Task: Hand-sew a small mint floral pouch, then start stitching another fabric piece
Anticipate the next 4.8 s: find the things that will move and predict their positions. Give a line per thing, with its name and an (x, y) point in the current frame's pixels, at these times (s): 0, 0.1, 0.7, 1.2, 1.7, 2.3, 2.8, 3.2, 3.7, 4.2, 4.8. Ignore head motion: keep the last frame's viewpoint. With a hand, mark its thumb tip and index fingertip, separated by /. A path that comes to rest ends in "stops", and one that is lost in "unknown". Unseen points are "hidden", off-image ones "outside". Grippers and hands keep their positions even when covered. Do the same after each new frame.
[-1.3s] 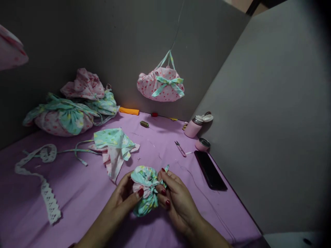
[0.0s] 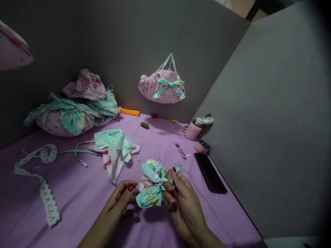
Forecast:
small mint floral pouch: (152, 184) (152, 184) (147, 195) (153, 188) (152, 190) (150, 184) (149, 182) (148, 192) (148, 195) (153, 194) (150, 202)
left hand: (140, 184)/(140, 184) (144, 190)/(139, 194) (144, 181)/(138, 186) (154, 195)/(161, 186) (148, 184)/(152, 191) (139, 187)/(133, 172) (143, 187)/(139, 189) (142, 183)/(139, 189) (147, 181)/(141, 191) (146, 176)/(145, 191) (159, 210)/(164, 193)
right hand: (173, 167)/(171, 178) (172, 167)/(170, 178) (165, 173)/(165, 185) (158, 176)/(156, 185) (173, 166)/(172, 160) (164, 169)/(162, 175) (160, 182)/(157, 187) (164, 180)/(158, 188) (169, 176)/(167, 189) (167, 188)/(165, 205) (157, 191)/(154, 207)

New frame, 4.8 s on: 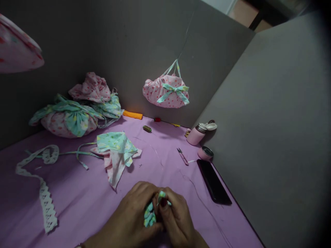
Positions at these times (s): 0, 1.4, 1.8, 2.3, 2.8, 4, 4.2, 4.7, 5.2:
small mint floral pouch: (152, 212) (153, 199) (151, 201) (152, 202) (147, 207) (151, 212) (152, 216) (153, 206) (151, 209)
left hand: (160, 221)/(165, 203) (158, 199)/(159, 195) (153, 191)/(152, 195) (150, 189)/(148, 198) (149, 188)/(144, 202) (155, 190)/(155, 200) (155, 195)/(161, 200) (144, 197)/(148, 197) (137, 204)/(151, 200)
right hand: (159, 202)/(155, 219) (165, 183)/(158, 190) (161, 193)/(160, 191) (153, 205)/(154, 189) (149, 209)/(145, 196) (155, 198)/(146, 192) (156, 199)/(148, 200) (160, 189)/(155, 197) (156, 192)/(151, 195)

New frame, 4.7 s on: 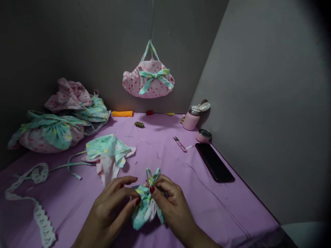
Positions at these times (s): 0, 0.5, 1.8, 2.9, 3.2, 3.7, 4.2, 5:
small mint floral pouch: (146, 204) (146, 206) (142, 206) (139, 187) (140, 186) (137, 184) (146, 198) (146, 195)
left hand: (135, 197)/(140, 196) (132, 204)/(147, 196) (143, 219)/(147, 190) (135, 186)/(132, 185) (133, 184)/(135, 191) (140, 187)/(137, 172) unknown
right hand: (151, 185)/(147, 194) (148, 189)/(143, 193) (147, 191)/(140, 192) (150, 173)/(153, 179) (148, 174)/(153, 179) (148, 171)/(152, 174) (156, 171)/(156, 181) (161, 185)/(157, 191)

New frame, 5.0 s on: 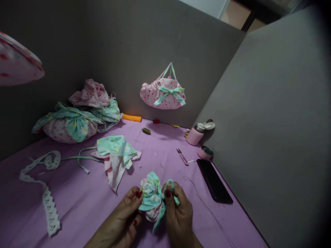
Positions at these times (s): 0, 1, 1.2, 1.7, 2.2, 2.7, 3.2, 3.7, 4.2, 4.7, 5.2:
small mint floral pouch: (153, 198) (159, 197) (149, 206) (155, 201) (155, 197) (161, 206) (147, 187) (158, 189) (156, 183) (156, 187) (153, 184)
left hand: (147, 196)/(141, 190) (143, 181)/(154, 186) (150, 180)/(154, 176) (154, 189)/(157, 194) (151, 191)/(150, 198) (158, 203)/(165, 213) (154, 169)/(150, 178) (160, 162)/(156, 158) (160, 196)/(153, 156) (161, 202)/(147, 156) (148, 193)/(143, 161)
right hand: (168, 192)/(164, 197) (177, 180)/(173, 188) (163, 185)/(159, 194) (161, 187)/(156, 187) (168, 188)/(165, 194) (151, 213)/(149, 196) (173, 175)/(159, 166) (165, 169)/(153, 175) (171, 190)/(161, 166) (161, 169)/(160, 172) (161, 162)/(163, 167)

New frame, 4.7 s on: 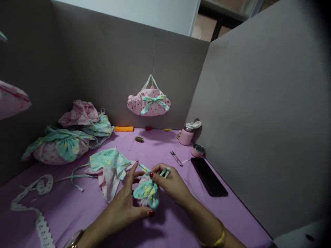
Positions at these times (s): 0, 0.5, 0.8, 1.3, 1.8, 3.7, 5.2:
small mint floral pouch: (147, 192) (143, 189) (135, 194) (133, 195) (132, 203) (129, 173) (121, 148)
left hand: (152, 205)/(137, 164) (137, 197)/(135, 169) (134, 195)/(137, 171) (134, 201)/(135, 177) (132, 199)/(134, 189) (138, 158)/(143, 152) (125, 117)/(121, 115)
right hand: (149, 173)/(150, 177) (146, 166)/(151, 171) (139, 171)/(146, 176) (136, 172)/(142, 177) (133, 183)/(134, 183) (136, 156)/(125, 151) (116, 155)/(122, 146)

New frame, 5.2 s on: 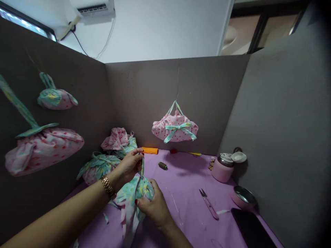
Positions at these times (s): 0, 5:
small mint floral pouch: (141, 192) (134, 168)
left hand: (147, 154)/(144, 152) (140, 162)/(140, 160)
right hand: (135, 201)/(142, 187) (158, 189)/(155, 193)

